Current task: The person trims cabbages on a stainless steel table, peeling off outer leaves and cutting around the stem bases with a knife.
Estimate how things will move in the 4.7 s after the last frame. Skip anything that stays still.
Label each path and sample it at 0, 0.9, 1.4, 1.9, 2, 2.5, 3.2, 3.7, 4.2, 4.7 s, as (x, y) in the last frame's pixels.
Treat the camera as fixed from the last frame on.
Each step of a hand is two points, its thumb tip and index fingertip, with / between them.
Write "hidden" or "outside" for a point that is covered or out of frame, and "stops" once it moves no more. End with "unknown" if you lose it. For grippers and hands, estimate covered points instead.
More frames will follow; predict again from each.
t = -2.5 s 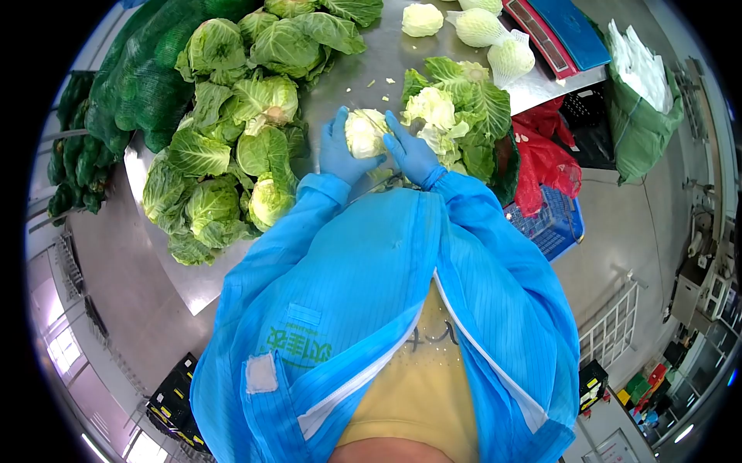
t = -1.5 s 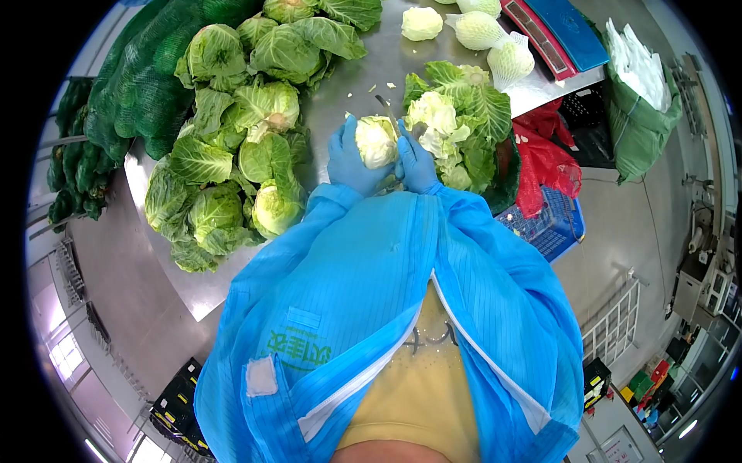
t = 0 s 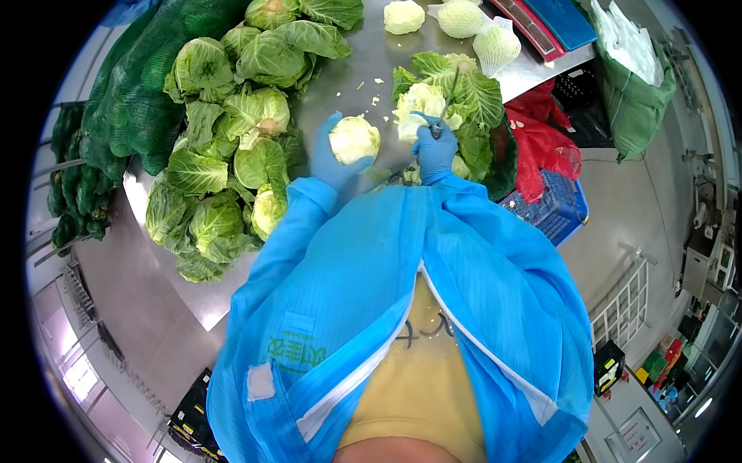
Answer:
pale peeled cabbage: (354, 140) (362, 150) (357, 150) (353, 150) (354, 151) (355, 154) (352, 152) (346, 147) (333, 142) (350, 153)
dark-handled knife: (435, 127) (367, 108) (406, 123) (398, 111) (379, 106) (367, 114) (381, 119) (382, 130) (378, 124) (410, 99)
left hand: (374, 163)/(347, 117) (372, 173)/(354, 124) (371, 173)/(347, 126) (362, 175)/(344, 127) (363, 180)/(346, 128) (368, 180)/(345, 129) (364, 178)/(339, 131) (362, 171)/(328, 124) (351, 155)/(302, 133) (337, 156)/(341, 136)
right hand: (417, 130)/(414, 116) (371, 127)/(377, 121) (394, 123)/(397, 121) (387, 126)/(396, 114) (377, 122)/(380, 117) (373, 136)/(374, 127) (384, 141)/(389, 131) (373, 156)/(387, 138) (371, 155)/(385, 153) (407, 124)/(411, 114)

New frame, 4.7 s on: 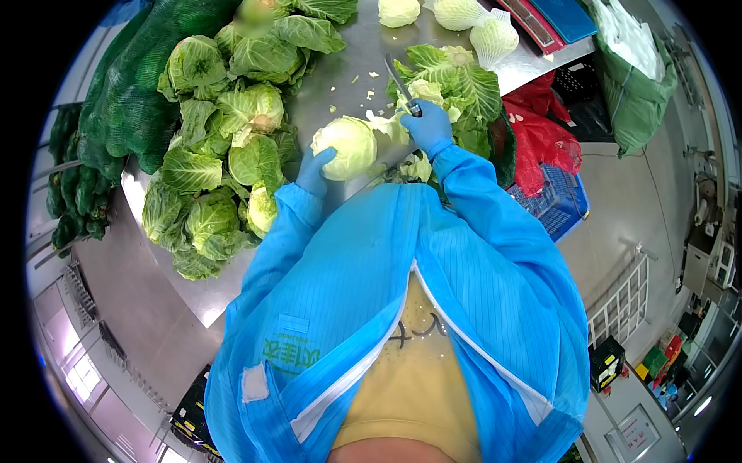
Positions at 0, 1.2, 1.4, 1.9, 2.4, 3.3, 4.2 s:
pale peeled cabbage: (344, 148) (350, 154) (333, 145) (343, 126) (326, 124) (369, 130) (357, 140)
dark-handled knife: (405, 93) (405, 107) (430, 107) (372, 99) (452, 86) (388, 87) (398, 115)
left hand: (331, 151)/(335, 130) (340, 184)/(338, 120) (318, 134)/(334, 119) (310, 133)/(336, 111) (288, 128)/(331, 104) (359, 163)/(293, 90) (357, 165)/(342, 103)
right hand: (402, 118)/(407, 108) (386, 115)/(391, 111) (409, 110)/(415, 119) (366, 133)/(373, 105) (435, 104)/(442, 95) (404, 105)/(367, 111) (417, 130)/(418, 126)

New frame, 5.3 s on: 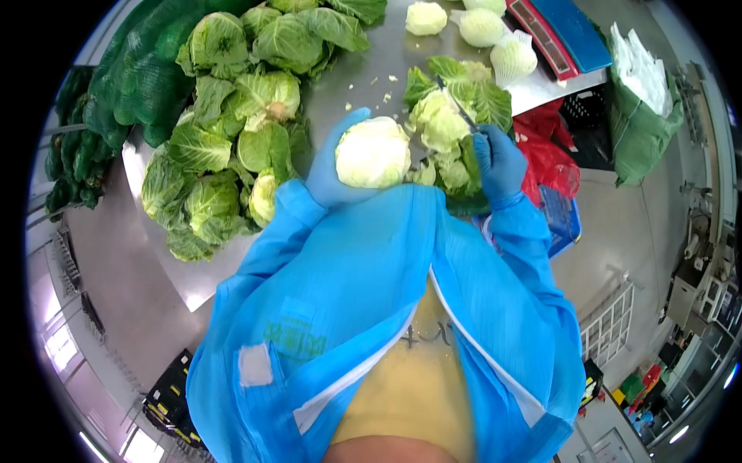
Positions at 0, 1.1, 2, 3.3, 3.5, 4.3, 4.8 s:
pale peeled cabbage: (372, 153) (377, 135) (377, 138) (381, 141) (381, 141) (370, 134) (377, 145)
dark-handled knife: (463, 113) (422, 127) (406, 115) (437, 121) (409, 116) (457, 96) (434, 119)
left hand: (380, 193)/(366, 113) (394, 169)/(365, 102) (395, 169)/(359, 107) (394, 172)/(369, 110) (396, 172)/(375, 112) (391, 172)/(348, 99) (377, 166)/(368, 104)
right hand: (473, 145)/(476, 138) (392, 145)/(414, 125) (396, 140)/(412, 123) (406, 139)/(407, 108) (401, 152)/(411, 124) (430, 117)/(430, 112) (406, 145)/(414, 112)

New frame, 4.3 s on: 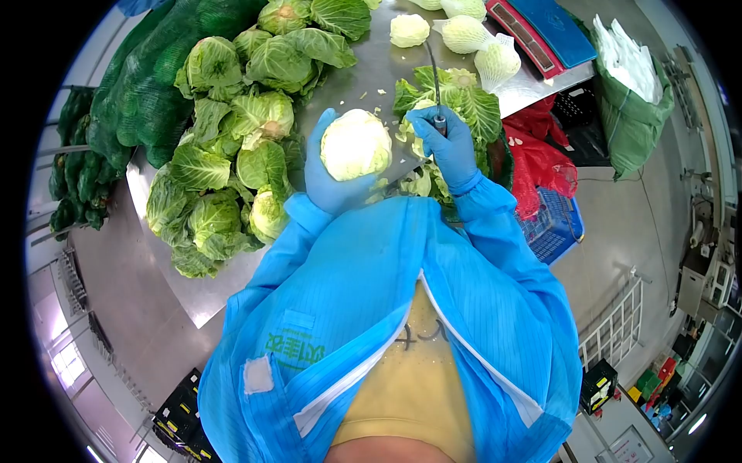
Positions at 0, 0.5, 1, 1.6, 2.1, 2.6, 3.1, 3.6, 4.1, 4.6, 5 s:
pale peeled cabbage: (356, 145) (364, 155) (361, 150) (364, 153) (363, 131) (405, 128) (397, 123) (382, 119) (368, 47) (388, 7) (390, 7)
dark-handled knife: (438, 102) (417, 126) (379, 139) (432, 117) (463, 108) (431, 76) (437, 97) (435, 95) (469, 97) (492, 141) (481, 127)
left hand: (378, 179)/(333, 113) (364, 175)/(354, 117) (379, 180)/(348, 119) (361, 168)/(355, 118) (320, 116)/(366, 102) (387, 111)/(413, 106) (390, 111)/(407, 107) (367, 111)/(388, 106) (334, 38)/(368, 34) (401, 1)/outside (396, 8)/outside
right hand: (414, 124)/(414, 119) (391, 153)/(399, 121) (388, 160)/(395, 137) (407, 131)/(414, 130) (441, 123)/(441, 117) (423, 110)/(436, 95) (421, 109)/(427, 101) (426, 95)/(431, 92) (455, 94)/(457, 99) (482, 134)/(483, 136) (472, 124)/(480, 110)

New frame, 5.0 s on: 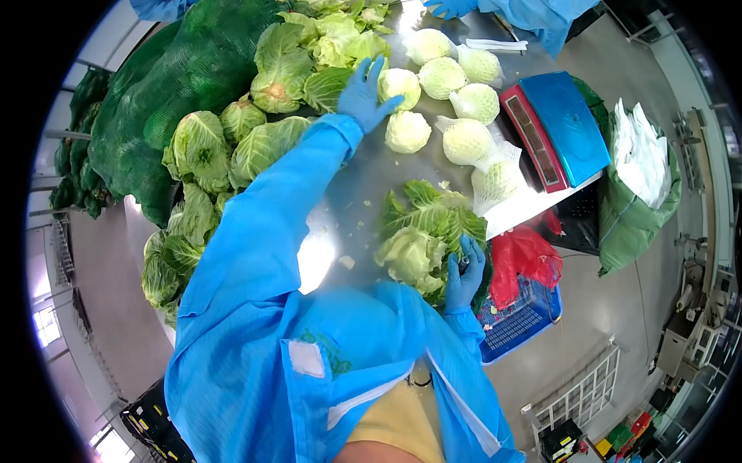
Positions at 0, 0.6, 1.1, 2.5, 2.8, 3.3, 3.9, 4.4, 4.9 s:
dark-handled knife: (461, 262) (438, 249) hidden (403, 265) (421, 284) (384, 273) (380, 290) (378, 276) (383, 266)
light green cabbage: hidden hidden hidden (259, 297) (310, 294) (355, 269) (357, 264) (357, 263) (355, 272)
pile of loose cabbage leaves: (427, 234) (423, 239) (440, 305) stops
large green cabbage leaf: hidden hidden hidden (271, 272) (264, 296) (304, 246) (308, 240) stops
left hand: (398, 101)/(369, 59) (412, 259)/(409, 221) (415, 308)/(426, 283) (272, 314)/(242, 295) (319, 318)/(277, 287) (350, 293)/(337, 241) (358, 292)/(340, 237) (357, 292)/(341, 239) (356, 299)/(339, 248)
right hand: (453, 258)/(464, 242) (429, 248)/(436, 231) (471, 290)/(471, 289) (388, 277)/(388, 260) (409, 288)/(418, 265) (377, 279)/(386, 274) (375, 299)/(385, 292) (376, 286)/(386, 277) (382, 278)/(392, 266)

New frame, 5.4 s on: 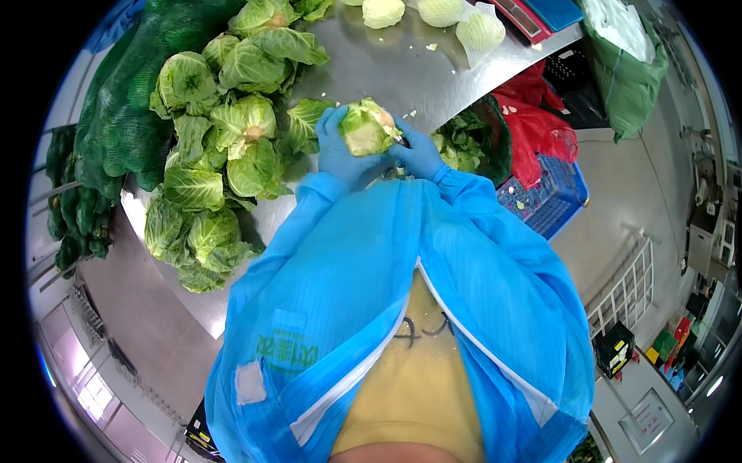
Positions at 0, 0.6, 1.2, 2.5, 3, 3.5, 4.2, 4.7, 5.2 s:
dark-handled knife: (397, 138) (394, 134) (391, 130) (392, 124) (409, 136) (384, 115) (417, 106) (402, 114) (435, 120)
left hand: (387, 155)/(343, 107) (380, 160)/(335, 115) (389, 167)/(352, 110) (391, 149)/(348, 105) (391, 148)/(348, 99) (384, 149)/(345, 102) (368, 159)/(349, 105) (367, 152)/(354, 109) (384, 153)/(340, 115)
right hand: (391, 148)/(389, 117) (483, 190)/(487, 184) (393, 138)/(398, 113) (398, 138)/(404, 116) (409, 126)/(415, 115) (392, 125)/(392, 99) (408, 110)/(419, 104) (384, 124)/(394, 103) (423, 128)/(435, 107)

